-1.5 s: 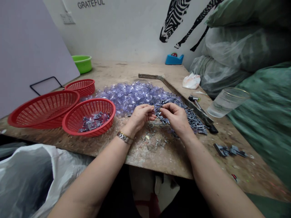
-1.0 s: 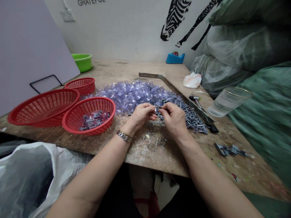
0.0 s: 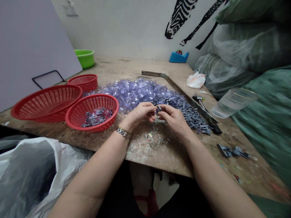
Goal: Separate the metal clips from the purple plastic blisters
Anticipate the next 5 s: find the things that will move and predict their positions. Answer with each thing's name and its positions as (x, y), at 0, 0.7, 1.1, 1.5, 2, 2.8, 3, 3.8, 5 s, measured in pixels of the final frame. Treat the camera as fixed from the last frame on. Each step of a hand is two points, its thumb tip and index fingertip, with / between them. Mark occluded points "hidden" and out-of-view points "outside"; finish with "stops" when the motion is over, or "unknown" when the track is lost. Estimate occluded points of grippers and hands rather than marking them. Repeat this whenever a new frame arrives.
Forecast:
grey clip with purple plastic piece: (158, 109) (162, 106) (162, 108) (163, 107) (161, 108) (161, 109) (161, 110) (161, 109) (162, 103)
left hand: (157, 109)/(154, 112) (163, 108)/(159, 111) (161, 108)/(159, 111) (159, 106)/(156, 110) (160, 108)/(157, 112) (159, 110)/(157, 113) (159, 109)/(156, 111) (162, 109)/(158, 112) (162, 108)/(159, 112)
right hand: (159, 112)/(154, 109) (162, 108)/(161, 108) (163, 108)/(166, 109) (165, 107)/(168, 109) (163, 109)/(165, 111) (161, 111)/(166, 115) (161, 111)/(164, 112) (162, 111)/(162, 111) (164, 107)/(166, 102)

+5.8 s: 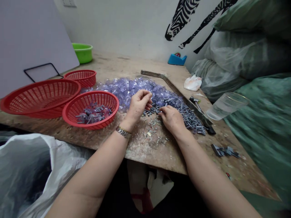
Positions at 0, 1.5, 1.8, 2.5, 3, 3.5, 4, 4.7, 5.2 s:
grey clip with purple plastic piece: hidden (161, 112) (160, 111) (168, 113) (167, 114) (165, 113) (164, 114) (163, 111) (164, 109)
left hand: (152, 94)/(151, 96) (156, 110)/(156, 110) (154, 108)/(154, 109) (154, 110)/(154, 110) (154, 110)/(154, 111) (160, 113)/(159, 113) (165, 116)/(161, 116) (161, 111)/(159, 113) (163, 109)/(161, 114)
right hand: (160, 113)/(158, 112) (164, 111)/(162, 113) (161, 114)/(162, 115) (169, 113)/(166, 113) (171, 117)/(166, 115) (169, 111)/(167, 107) (166, 113)/(164, 109) (167, 108)/(162, 108) (166, 109)/(166, 110)

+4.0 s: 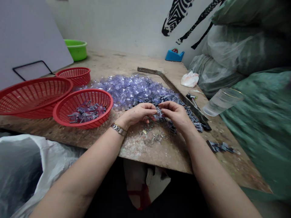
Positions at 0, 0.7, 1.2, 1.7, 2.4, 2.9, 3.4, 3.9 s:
left hand: (160, 113)/(156, 113) (156, 109)/(154, 110) (158, 106)/(156, 111) (156, 110)/(154, 111) (154, 108)/(152, 102) (154, 108)/(153, 107) (155, 108)/(152, 106) (156, 106)/(153, 106)

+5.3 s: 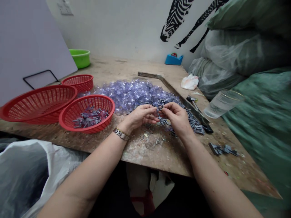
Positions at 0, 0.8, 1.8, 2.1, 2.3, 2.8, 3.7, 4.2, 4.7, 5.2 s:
left hand: (157, 108)/(156, 112) (160, 111)/(157, 116) (155, 104)/(153, 108) (155, 105)/(154, 108) (156, 105)/(154, 109) (159, 107)/(154, 111) (160, 109)/(154, 113) (160, 109)/(155, 114) (159, 110)/(155, 113) (115, 78)/(116, 71)
right hand: (160, 108)/(164, 110) (163, 107)/(166, 108) (161, 108)/(163, 110) (160, 109)/(162, 111) (161, 109)/(161, 112) (161, 111)/(162, 114) (157, 115)/(157, 114) (156, 114)/(159, 114) (158, 112)/(158, 110) (160, 111)/(158, 111)

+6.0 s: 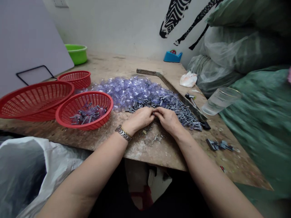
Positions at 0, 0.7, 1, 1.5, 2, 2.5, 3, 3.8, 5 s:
left hand: (153, 116)/(154, 116) (149, 106)/(147, 105) (148, 104)/(146, 104) (152, 108)/(150, 108) (157, 115)/(156, 114) (156, 110)/(153, 110) (154, 106)/(151, 107) (153, 105)/(151, 106) (152, 108)/(151, 110)
right hand: (156, 113)/(150, 113) (158, 116)/(158, 114) (160, 113)/(158, 115) (162, 107)/(160, 107) (158, 110)/(156, 112) (161, 109)/(162, 112) (158, 108)/(160, 111) stops

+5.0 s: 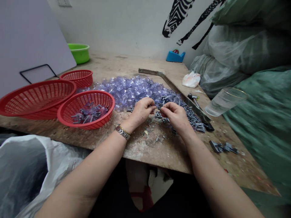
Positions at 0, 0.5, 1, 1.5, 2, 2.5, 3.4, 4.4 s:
grey clip with purple plastic piece: (159, 108) (160, 108) (161, 108) (161, 106) (160, 107) (161, 107) (161, 106) (161, 103)
left hand: (153, 108)/(153, 110) (156, 107)/(155, 112) (158, 107)/(157, 112) (160, 105)/(157, 108) (157, 107)/(157, 110) (158, 109)/(156, 112) (160, 108)/(158, 110) (160, 107)/(158, 108)
right hand: (160, 108)/(163, 111) (161, 109)/(163, 112) (162, 108)/(165, 110) (161, 108)/(163, 110) (161, 109)/(164, 112) (161, 110)/(165, 113) (159, 109)/(162, 109) (160, 108)/(163, 105)

